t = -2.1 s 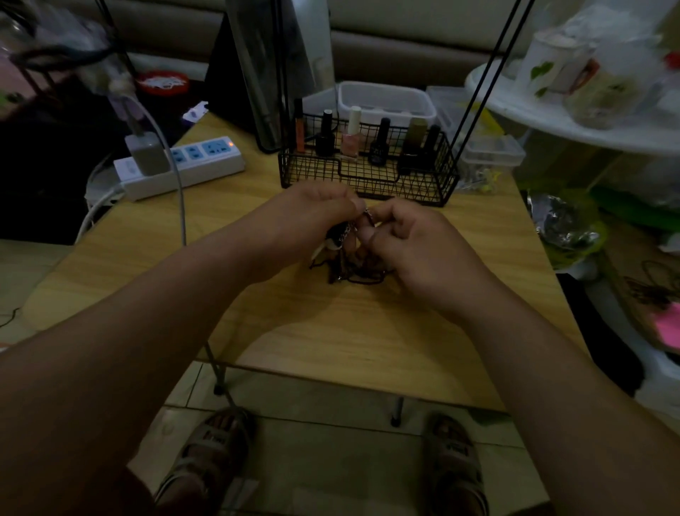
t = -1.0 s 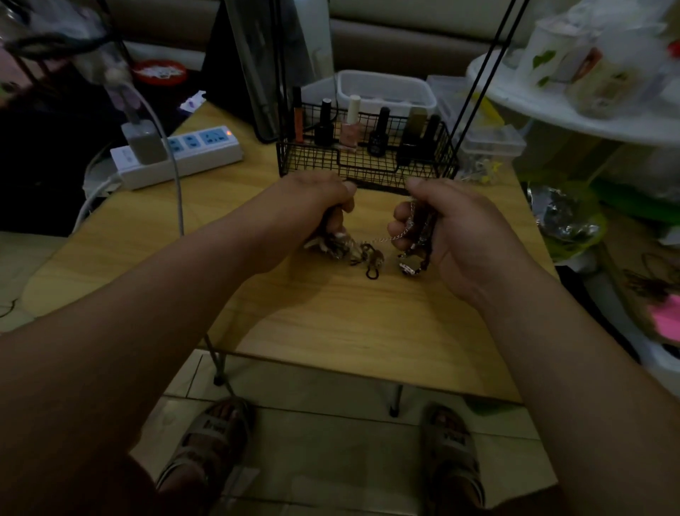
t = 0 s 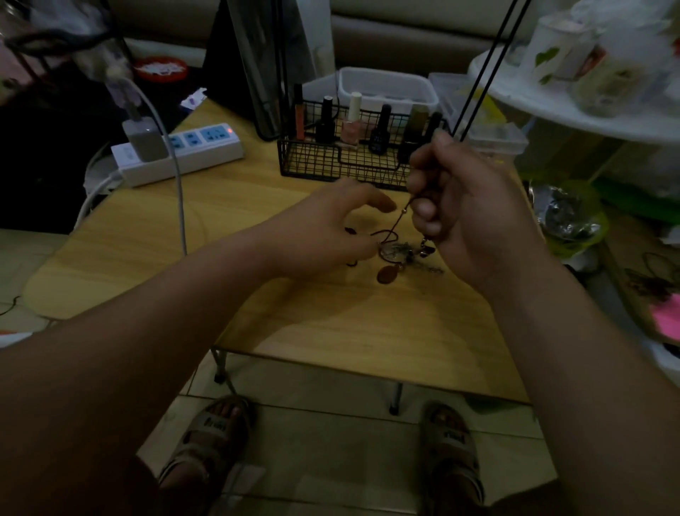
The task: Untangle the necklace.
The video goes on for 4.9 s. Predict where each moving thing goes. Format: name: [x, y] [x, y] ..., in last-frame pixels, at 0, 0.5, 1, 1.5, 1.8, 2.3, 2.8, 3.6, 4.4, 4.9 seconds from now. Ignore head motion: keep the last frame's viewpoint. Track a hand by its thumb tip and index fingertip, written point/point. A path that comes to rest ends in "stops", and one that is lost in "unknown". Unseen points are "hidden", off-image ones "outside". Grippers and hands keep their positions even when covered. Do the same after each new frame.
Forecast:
silver chain necklace with brown oval pendant: [408, 255] [349, 254] [336, 250] [315, 235] [330, 226] [405, 166] [417, 155] [386, 181] [400, 193] [381, 171]
black cord necklace bundle with white pendant: [380, 243] [320, 243] [311, 246] [304, 239] [312, 247] [342, 242] [394, 240] [357, 232] [364, 243] [364, 248]
left hand: [375, 243]/[391, 211] [345, 143]/[335, 158] [322, 179]/[317, 183] [310, 146]/[313, 151] [302, 195]/[320, 183] [309, 210]/[320, 212] [331, 186]/[344, 161] [308, 147]/[324, 158] [374, 173]/[377, 188] [348, 158]/[363, 138]
right hand: [435, 141]/[414, 164] [396, 193]/[392, 182] [419, 184]/[415, 191] [316, 242]/[328, 230] [348, 196]/[341, 208] [460, 131]/[453, 140] [462, 104]/[436, 117] [440, 150]/[453, 169] [449, 119]/[437, 126] [463, 127]/[460, 127]

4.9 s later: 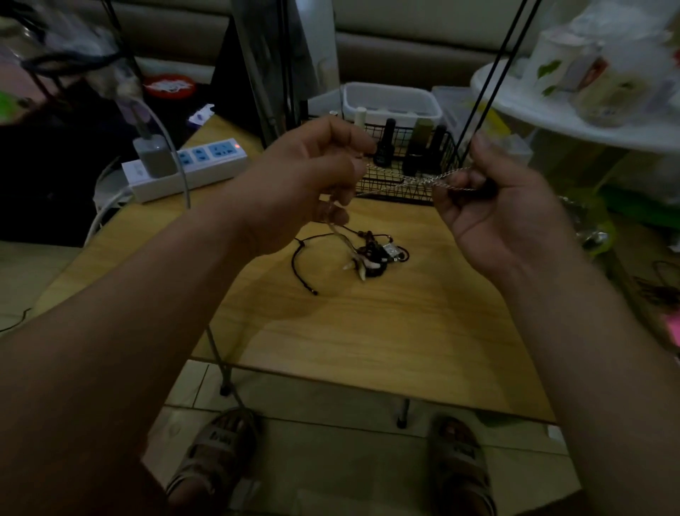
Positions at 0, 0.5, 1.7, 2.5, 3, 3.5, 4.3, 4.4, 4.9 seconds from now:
silver chain necklace with brown oval pendant: [388, 186] [371, 203] [406, 235] [362, 225] [381, 222] [417, 261] [401, 255] [392, 264] [410, 253]
left hand: [356, 174]/[370, 154] [337, 158]/[356, 144] [401, 234]/[402, 215] [358, 175]/[376, 167] [385, 170]/[396, 169] [432, 244]/[431, 240] [398, 216]/[407, 205] [397, 217]/[408, 209] [417, 200]/[438, 212]
right hand: [469, 142]/[465, 142] [437, 206]/[426, 190] [424, 238]/[403, 221] [415, 235]/[394, 241] [439, 247]/[410, 241] [459, 236]/[431, 221] [426, 274]/[428, 276] [421, 295]/[426, 296] [448, 232]/[433, 209]

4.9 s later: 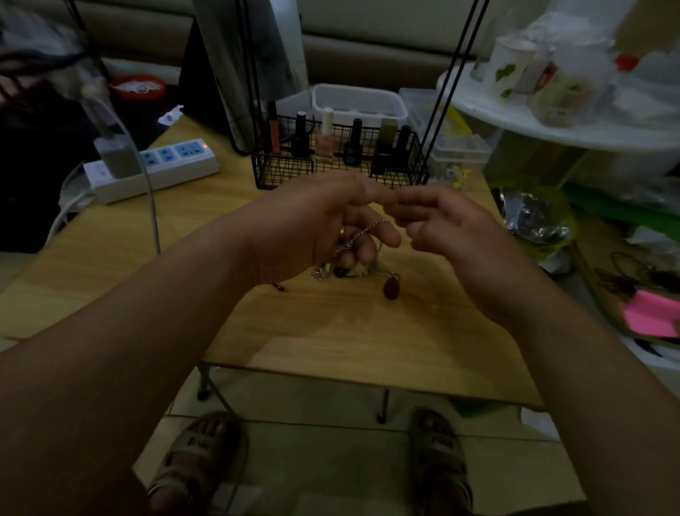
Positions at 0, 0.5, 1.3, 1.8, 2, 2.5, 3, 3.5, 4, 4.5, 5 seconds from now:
silver chain necklace with brown oval pendant: [372, 247] [411, 231] [388, 254] [428, 264] [450, 270] [420, 271] [410, 268] [360, 234] [376, 233] [392, 247] [385, 257]
left hand: [375, 194]/[396, 206] [361, 244]/[373, 242] [350, 178]/[373, 161] [403, 235]/[425, 215] [403, 221]/[414, 220] [390, 202]/[404, 199] [358, 212]/[339, 228] [309, 186]/[328, 203] [339, 186]/[360, 168] [370, 216]/[375, 224] [384, 239]/[387, 237]
right hand: [407, 226]/[394, 204] [428, 203]/[414, 206] [412, 232]/[388, 250] [439, 238]/[427, 233] [448, 230]/[439, 235] [413, 256]/[413, 253] [401, 240]/[394, 244] [369, 190]/[370, 215] [383, 236]/[361, 243] [396, 217]/[373, 222] [395, 219]/[384, 248]

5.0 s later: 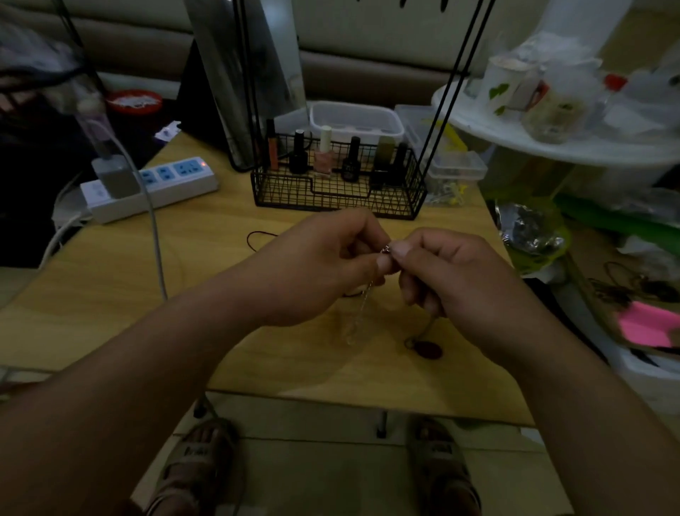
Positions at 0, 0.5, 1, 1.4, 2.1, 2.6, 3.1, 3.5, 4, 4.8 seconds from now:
silver chain necklace with brown oval pendant: [387, 279] [383, 248] [374, 246] [366, 252] [371, 249] [366, 256] [373, 254] [373, 255] [378, 273] [374, 253]
left hand: [386, 261]/[389, 259] [363, 233]/[361, 242] [362, 253]/[366, 235] [359, 252]/[362, 253] [366, 242]/[360, 257] [368, 250]/[360, 261] [373, 257]/[376, 211] [368, 257]/[360, 251] [374, 257]/[367, 261] [366, 238]/[367, 249]
right hand: [396, 242]/[385, 271] [378, 244]/[373, 240] [377, 245]/[368, 257] [368, 253]/[364, 265] [377, 236]/[368, 249] [370, 253]/[366, 262] [382, 239]/[374, 249] [382, 244]/[378, 254] [387, 237]/[383, 246] [382, 238]/[378, 246]

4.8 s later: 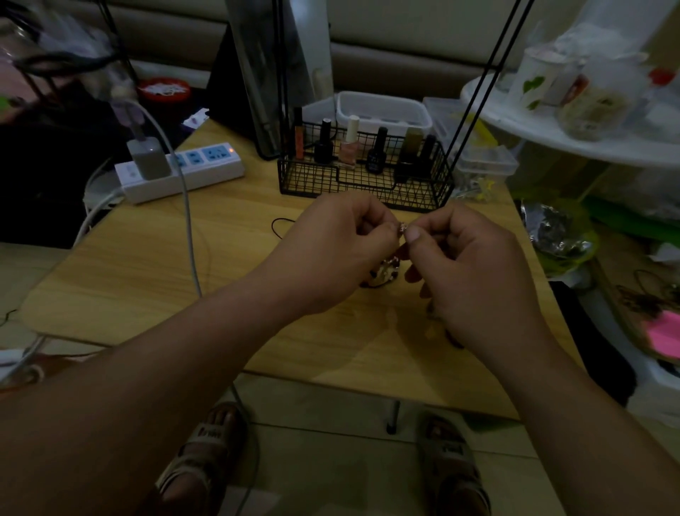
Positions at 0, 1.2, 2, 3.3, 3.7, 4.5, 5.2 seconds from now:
silver chain necklace with brown oval pendant: [402, 243] [407, 276] [399, 258] [400, 275] [403, 280] [400, 281] [408, 285]
left hand: [395, 227]/[394, 238] [398, 236]/[395, 241] [390, 238]/[391, 245] [391, 255]/[393, 254] [396, 263]/[391, 259] [402, 257]/[389, 262] [396, 265]/[395, 262]
right hand: [412, 227]/[407, 235] [417, 233]/[406, 241] [408, 237]/[401, 240] [403, 257]/[402, 258] [408, 254]/[410, 261] [404, 253]/[403, 259] [417, 255]/[414, 264]

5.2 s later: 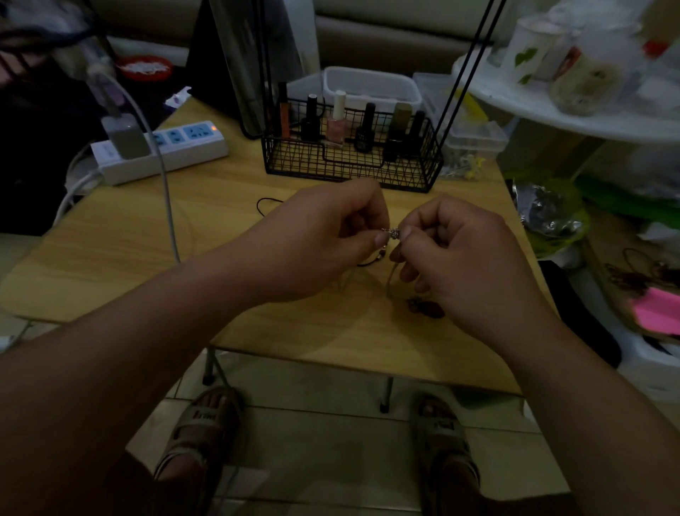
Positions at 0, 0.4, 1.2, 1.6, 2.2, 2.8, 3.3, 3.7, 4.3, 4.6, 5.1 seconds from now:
silver chain necklace with brown oval pendant: [393, 261] [393, 258] [382, 267] [387, 258] [384, 246] [385, 255] [382, 267] [384, 268] [366, 267] [363, 268] [362, 258]
left hand: [381, 240]/[380, 238] [393, 246]/[382, 233] [381, 244]/[377, 241] [387, 230]/[380, 225] [379, 224]/[377, 219] [378, 233]/[376, 222] [380, 252]/[374, 251] [378, 258]/[375, 265] [359, 260]/[360, 269] [357, 258]/[356, 266] [358, 234]/[358, 244]
right hand: [402, 230]/[399, 239] [403, 222]/[400, 227] [385, 239]/[383, 241] [394, 226]/[397, 228] [383, 236]/[385, 226] [390, 233]/[387, 240] [382, 253]/[383, 257] [389, 256]/[384, 264] [365, 264]/[368, 260] [360, 263]/[364, 255] [363, 240]/[364, 237]

